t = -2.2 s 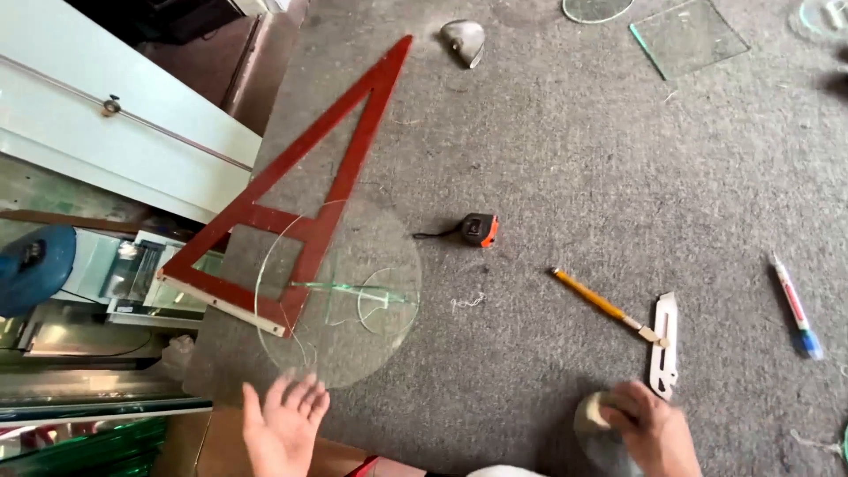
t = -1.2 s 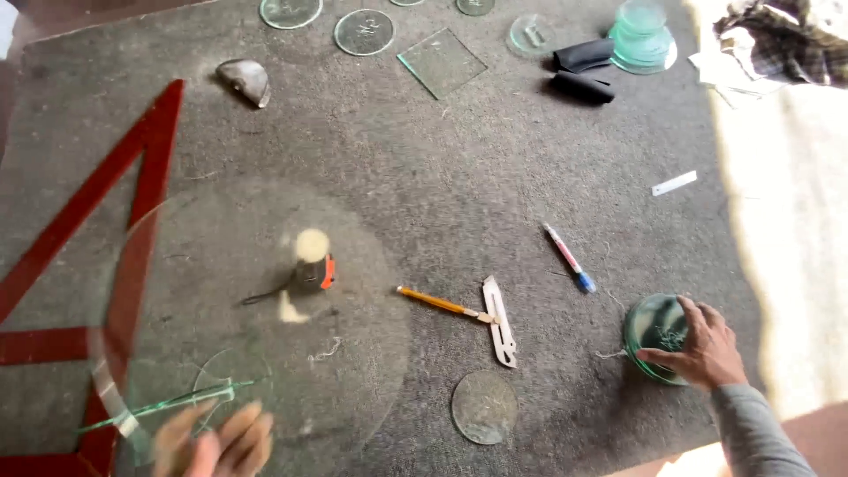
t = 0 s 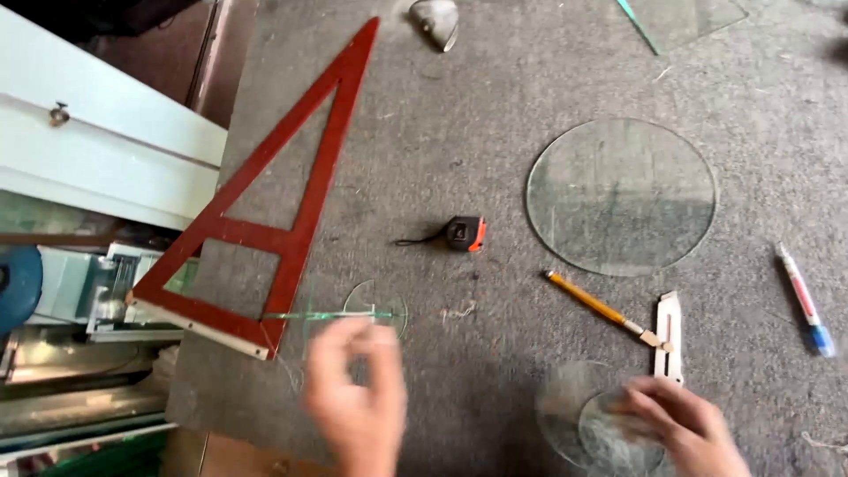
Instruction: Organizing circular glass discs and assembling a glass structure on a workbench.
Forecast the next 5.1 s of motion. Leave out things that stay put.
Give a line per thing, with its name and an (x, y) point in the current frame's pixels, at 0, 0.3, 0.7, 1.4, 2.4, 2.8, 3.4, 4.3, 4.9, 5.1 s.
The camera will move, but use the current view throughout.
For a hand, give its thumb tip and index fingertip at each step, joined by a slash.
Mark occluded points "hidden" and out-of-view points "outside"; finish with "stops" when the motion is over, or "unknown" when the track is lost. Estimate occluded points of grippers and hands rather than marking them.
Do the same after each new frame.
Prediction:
cross-shaped glass stand: (344, 315) (344, 315) (359, 310) (457, 366) (491, 362) (466, 362) (459, 368) (459, 368) (482, 378) (486, 397)
small plain glass disc: (620, 432) (620, 432) (620, 432) (620, 432) (620, 432) (620, 432) (588, 423) (511, 420) stops
glass disc marked 13: (586, 411) (467, 371) (466, 364) (460, 361) (460, 361) (460, 361) (460, 361) (463, 360) (465, 362) (463, 368)
left hand: (399, 330)/(392, 324) (298, 340)/(277, 299) (305, 325)/(308, 299) (380, 364)/(389, 361) (427, 370)/(430, 346) (426, 367)/(430, 348) (430, 362)/(428, 348) (424, 355)/(428, 341) (439, 357)/(439, 349) (434, 360)/(438, 357)
right hand: (641, 400)/(630, 390) (487, 364)/(485, 359) (485, 375)/(489, 358) (446, 373)/(440, 366) (493, 394)/(503, 370) (501, 398)/(512, 370) (561, 443)/(620, 395) (505, 389)/(508, 375) (503, 388)/(505, 374) (498, 386)/(505, 375)

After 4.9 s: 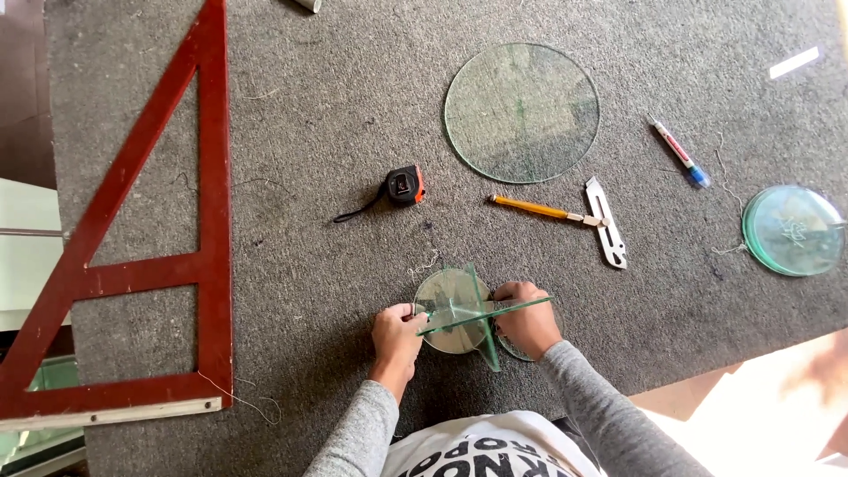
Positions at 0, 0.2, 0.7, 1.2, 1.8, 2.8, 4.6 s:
cross-shaped glass stand: (474, 317) (488, 330) (546, 347) (553, 329) (552, 347) (416, 336) (384, 315)
glass disc marked 13: (453, 310) (456, 314) (513, 327) (527, 328) (529, 329) (420, 307) (407, 309)
glass disc marked 15: (794, 229) (794, 229) (794, 229) (794, 229) (794, 229) (794, 229) (763, 228)
left hand: (425, 318)/(420, 312) (425, 321)/(426, 317) (482, 332)/(484, 327) (497, 327)/(489, 323) (496, 330)/(488, 324) (390, 321)/(388, 317) (522, 374)/(509, 363)
right hand: (497, 317)/(492, 305) (493, 316)/(494, 304) (547, 333)/(545, 327) (566, 333)/(563, 325) (566, 329)/(569, 322) (464, 299)/(459, 296) (752, 267)/(781, 199)

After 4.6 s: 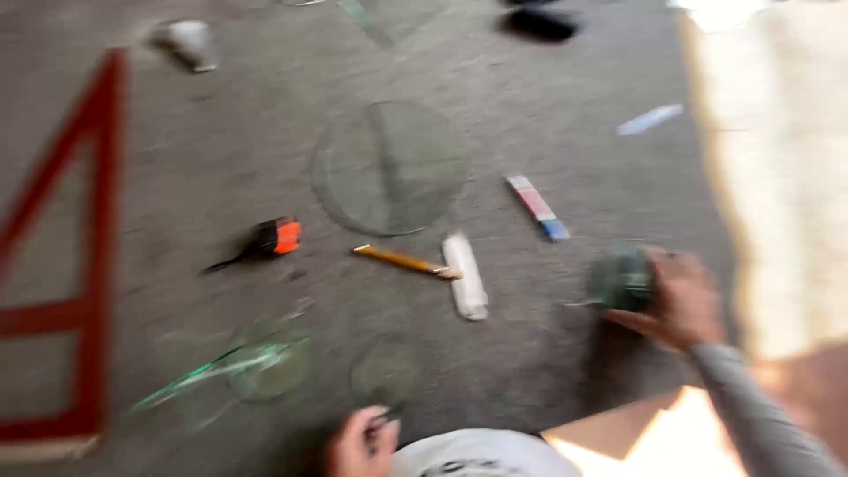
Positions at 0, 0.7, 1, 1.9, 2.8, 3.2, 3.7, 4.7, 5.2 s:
cross-shaped glass stand: (232, 368) (232, 368) (232, 368) (193, 386) (110, 371) stops
glass disc marked 13: (272, 360) (272, 360) (272, 360) (272, 360) (272, 361) (348, 309) (481, 364) (504, 369) (504, 369)
glass disc marked 15: (627, 280) (627, 286) (439, 331) (348, 316) (347, 314) (347, 314) (347, 314) (347, 317) (292, 361)
glass disc marked 15: hidden hidden (618, 292) (618, 292) (618, 292) (618, 292) (618, 292) (640, 292) (638, 289)
left hand: (385, 425)/(376, 413) (276, 402)/(185, 417) (261, 404)/(137, 406) (175, 421)/(128, 406) (73, 416)/outside (206, 462)/(142, 414) (313, 404)/(306, 384) (326, 322)/(314, 323) (258, 368)/(250, 360)
right hand: (607, 321)/(633, 254) (589, 310)/(618, 261) (430, 356)/(443, 296) (336, 359)/(338, 282) (271, 413)/(255, 346) (336, 349)/(355, 288) (440, 384)/(490, 337) (610, 319)/(658, 261) (615, 319)/(652, 257)

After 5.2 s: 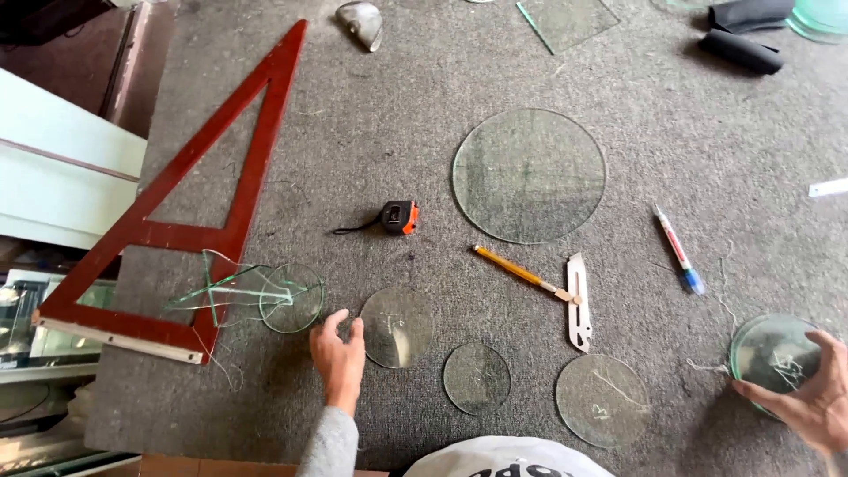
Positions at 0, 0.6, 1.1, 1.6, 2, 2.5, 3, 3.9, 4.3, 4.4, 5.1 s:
glass disc marked 15: (779, 363) (761, 360) (750, 362) (638, 360) (406, 331) (398, 325) (397, 326) (394, 325) (397, 324) (390, 319) (353, 312)
left hand: (362, 325)/(354, 316) (447, 381)/(440, 362) (631, 362)/(628, 353) (593, 358)/(599, 357) (379, 341)/(373, 333) (372, 334)/(367, 325) (372, 337)/(370, 329) (374, 332)/(369, 326) (375, 329)/(362, 325) (374, 330)/(360, 324) (337, 341)/(338, 329)
right hand: (739, 387)/(807, 332) (758, 353)/(784, 344) (692, 377)/(763, 336) (669, 377)/(713, 334) (447, 322)/(447, 315) (437, 321)/(443, 314) (435, 322)/(440, 315) (426, 319)/(435, 312) (421, 315)/(433, 314) (413, 311)/(423, 315) (429, 320)/(427, 319)

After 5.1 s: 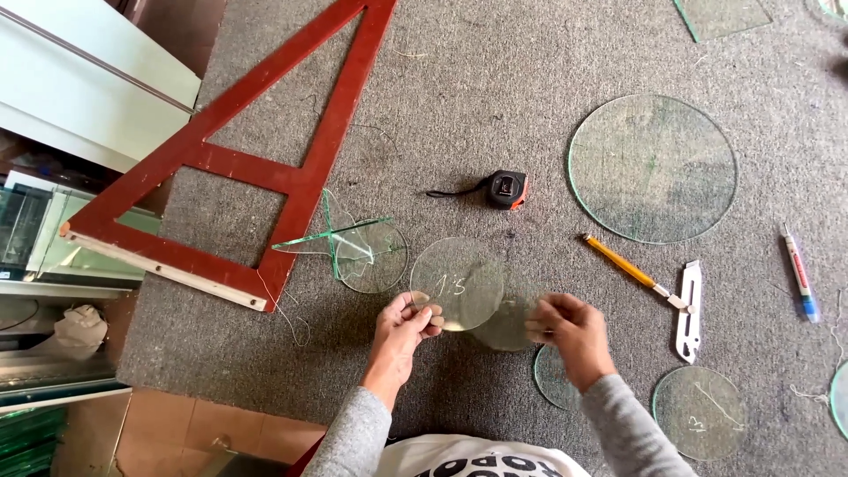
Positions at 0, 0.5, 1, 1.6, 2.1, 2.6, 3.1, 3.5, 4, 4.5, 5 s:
glass disc marked 15: (507, 313) (522, 319) (481, 309) (481, 305) stops
glass disc marked 15: (457, 284) (478, 308) (480, 310) (481, 306) stops
glass disc marked 15: (840, 397) (840, 397) (840, 397) (840, 397) (840, 397) (840, 397) (840, 397) (842, 397) (820, 395) (800, 393) (607, 338)
left hand: (429, 311)/(429, 298) (447, 322)/(444, 311) (475, 346)/(442, 286) (478, 351)/(448, 290) (476, 350)/(443, 289) (473, 349)/(431, 284) (465, 352)/(435, 288) (476, 354)/(437, 298) (485, 312)/(430, 286) (517, 337)/(467, 256) (510, 337)/(476, 265)
right hand: (538, 306)/(532, 303) (568, 320)/(567, 317) (515, 306)/(518, 303) (519, 306)/(523, 302) (521, 305)/(522, 304) (517, 305)/(519, 309) (661, 347)/(672, 331) outside unknown

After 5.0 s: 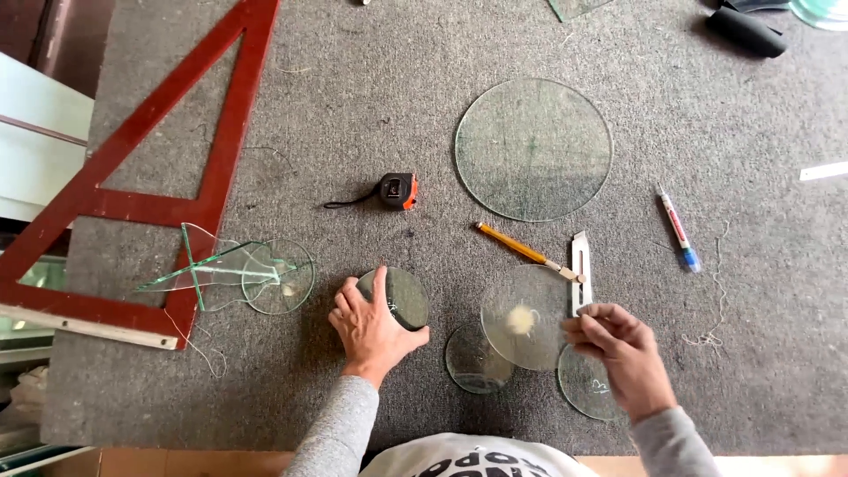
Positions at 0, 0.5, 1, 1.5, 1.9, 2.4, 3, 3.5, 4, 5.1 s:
glass disc marked 13: (599, 380) (599, 380) (599, 380) (599, 380) (599, 380) (599, 380) (599, 380) (599, 380) (599, 380) (613, 394)
glass disc marked 15: (391, 303) (392, 325) (347, 338) (386, 308) stops
glass disc marked 15: (391, 305) (392, 326) (347, 339) (386, 309) stops
glass disc marked 15: (531, 317) (483, 281) (393, 308) (392, 308) (392, 308) (392, 308) (390, 307) (387, 309) stops
left hand: (426, 334)/(382, 269) (366, 313)/(364, 310) (320, 332)/(324, 327) (364, 295)/(358, 287) (364, 302)/(354, 290) (392, 355)/(361, 275) (393, 357)/(348, 276) (388, 358)/(342, 289) (387, 358)/(339, 289) (370, 369)/(362, 348)
right hand: (585, 324)/(581, 315) (520, 285)/(520, 284) (421, 339)/(419, 336) (428, 313)/(433, 312) (428, 314)/(434, 315) (432, 319)/(440, 304) (419, 344)/(426, 276) (420, 347)/(428, 278) (421, 349)/(430, 279) (650, 387)/(654, 400)

